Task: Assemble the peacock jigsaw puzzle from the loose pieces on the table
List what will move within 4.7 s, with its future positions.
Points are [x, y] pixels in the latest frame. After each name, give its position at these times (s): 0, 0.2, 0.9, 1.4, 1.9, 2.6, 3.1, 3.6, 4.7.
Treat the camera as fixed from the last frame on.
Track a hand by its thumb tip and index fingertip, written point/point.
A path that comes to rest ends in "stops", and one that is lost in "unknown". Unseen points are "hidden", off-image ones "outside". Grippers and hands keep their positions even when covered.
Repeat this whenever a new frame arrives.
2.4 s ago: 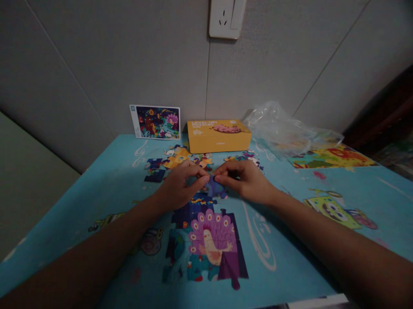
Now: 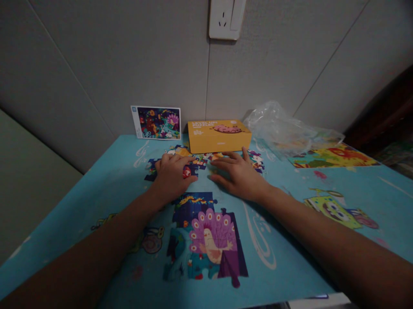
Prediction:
blue corner piece with green sprout: [150, 176] [150, 176] [150, 176] [150, 176] [156, 173] [173, 161] [206, 169] [215, 183] [222, 200]
puzzle piece with red creature face: [189, 172] [198, 167] [213, 171] [215, 168] stops
left hand: [194, 175]/[193, 161] [198, 172]/[204, 162] [169, 160]/[173, 157] [155, 159]/[144, 166] [167, 177]/[147, 183] [167, 158]/[166, 154] [203, 174]/[200, 179] [209, 197]/[204, 199] [204, 206]/[217, 201]
right hand: [212, 177]/[209, 166] [208, 181]/[202, 165] [221, 164]/[223, 167] [223, 162]/[224, 164] [222, 163]/[224, 160] [218, 165]/[217, 166] [216, 166]/[217, 174] [217, 176]/[225, 183] [222, 193]/[229, 194]

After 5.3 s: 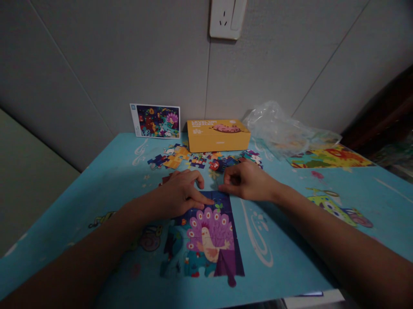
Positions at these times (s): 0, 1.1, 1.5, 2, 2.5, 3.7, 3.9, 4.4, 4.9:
assembled peacock puzzle section: [203, 238] [203, 236] [204, 225] stops
blue corner piece with green sprout: [221, 203] [224, 205] [220, 195] [215, 192] stops
left hand: [202, 205]/[213, 206] [208, 280]/[224, 217] [207, 254]/[222, 202] [177, 164]/[165, 172] [180, 177]/[170, 171] [181, 170]/[173, 169] [177, 166]/[163, 160] [174, 161]/[164, 154] [170, 162]/[167, 151]
right hand: [220, 188]/[230, 189] [221, 201]/[230, 202] [221, 192]/[226, 193] [220, 197]/[228, 198] [219, 198]/[225, 199] [221, 197]/[229, 199] [221, 196]/[230, 199] [219, 196]/[230, 199] [218, 196]/[229, 198]

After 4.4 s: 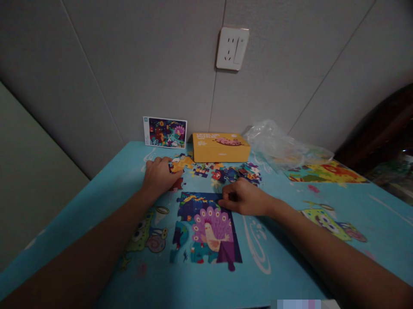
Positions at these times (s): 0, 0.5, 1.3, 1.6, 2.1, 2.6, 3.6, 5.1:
yellow-orange puzzle piece: [176, 167] [176, 167] [176, 167] [176, 165] [175, 164] [174, 162] [170, 155] [170, 155]
purple patterned puzzle piece: hidden hidden hidden hidden hidden hidden [247, 163] [213, 175]
left hand: [180, 169]/[171, 162] [176, 170]/[173, 160] [175, 167]/[180, 161] [178, 168]/[172, 163] [176, 169]/[170, 165] [180, 166]/[178, 159] [184, 169]/[184, 166] [206, 193]/[215, 181]
right hand: [221, 204]/[231, 207] [220, 204]/[231, 206] [222, 207]/[232, 208] [222, 207]/[231, 208] [222, 207]/[232, 209] [221, 207]/[231, 209] [244, 167]/[246, 167] [227, 177]/[220, 176]

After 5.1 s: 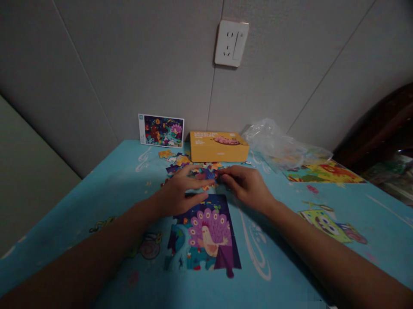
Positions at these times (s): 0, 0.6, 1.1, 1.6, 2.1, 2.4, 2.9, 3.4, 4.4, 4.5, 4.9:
purple patterned puzzle piece: [210, 175] [189, 167] hidden hidden hidden hidden hidden hidden hidden hidden hidden
dark blue patterned puzzle piece: hidden [229, 179] [219, 186] [186, 175] hidden hidden hidden hidden hidden hidden hidden
plain indigo puzzle piece: hidden hidden hidden [237, 179] [225, 179] [213, 187] [209, 182] [198, 166] [201, 175] [196, 169] [184, 167]
left hand: [204, 194]/[213, 182] [190, 172]/[194, 168] [206, 194]/[216, 186] [195, 176]/[194, 164] [206, 196]/[218, 173] [207, 192]/[214, 183] [202, 182]/[202, 182] [192, 166]/[189, 169] [201, 177]/[196, 183] [196, 171]/[191, 178] [181, 167]/[181, 171]
right hand: [225, 177]/[219, 177] [230, 181]/[229, 177] [220, 177]/[223, 179] [231, 185]/[231, 177] [226, 172]/[230, 176] [215, 185]/[219, 185] [215, 185]/[222, 190] [220, 182]/[223, 188] [224, 173]/[227, 182] [237, 168]/[236, 170] [242, 179]/[242, 171]

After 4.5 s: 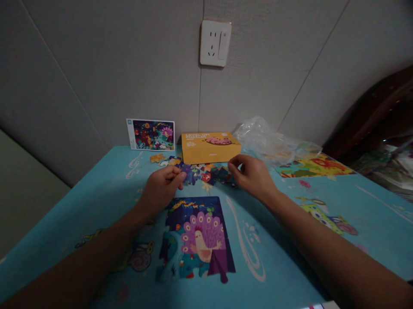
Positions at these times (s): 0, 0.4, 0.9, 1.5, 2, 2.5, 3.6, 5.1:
plain indigo puzzle piece: [187, 173] [175, 171] hidden hidden hidden hidden hidden hidden
red and teal puzzle piece: hidden hidden hidden [234, 177] [232, 179] [205, 188] [238, 176] hidden
left hand: [186, 175]/[182, 182] [172, 171]/[172, 175] [175, 171]/[171, 168] [179, 172]/[177, 182] [171, 170]/[169, 173] [197, 191]/[188, 202] [176, 170]/[168, 187] [172, 169]/[164, 189]
right hand: [228, 168]/[229, 170] [235, 179]/[235, 171] [231, 170]/[232, 169] [228, 178]/[229, 168] [231, 175]/[229, 173] [208, 182]/[211, 183] [237, 170]/[237, 167] [238, 172]/[237, 173]

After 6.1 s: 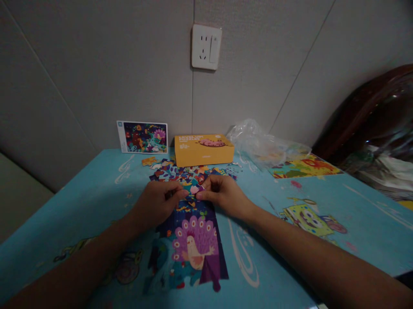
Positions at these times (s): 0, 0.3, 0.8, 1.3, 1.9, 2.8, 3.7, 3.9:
pink and teal puzzle piece: [192, 188] [173, 168] [172, 173] hidden hidden hidden hidden hidden
navy puzzle piece with orange streak: hidden [198, 185] [196, 186] [192, 192] [183, 176] stops
left hand: [186, 191]/[175, 205] [166, 173]/[163, 188] [170, 173]/[164, 189] [187, 193]/[183, 193] [177, 180]/[174, 170] [178, 185]/[181, 179] stops
right hand: [195, 199]/[204, 194] [204, 187]/[205, 184] [204, 187]/[204, 183] [198, 189]/[203, 187] [215, 182]/[216, 172] [221, 175]/[223, 167] [225, 180]/[224, 166] [227, 177]/[223, 166]

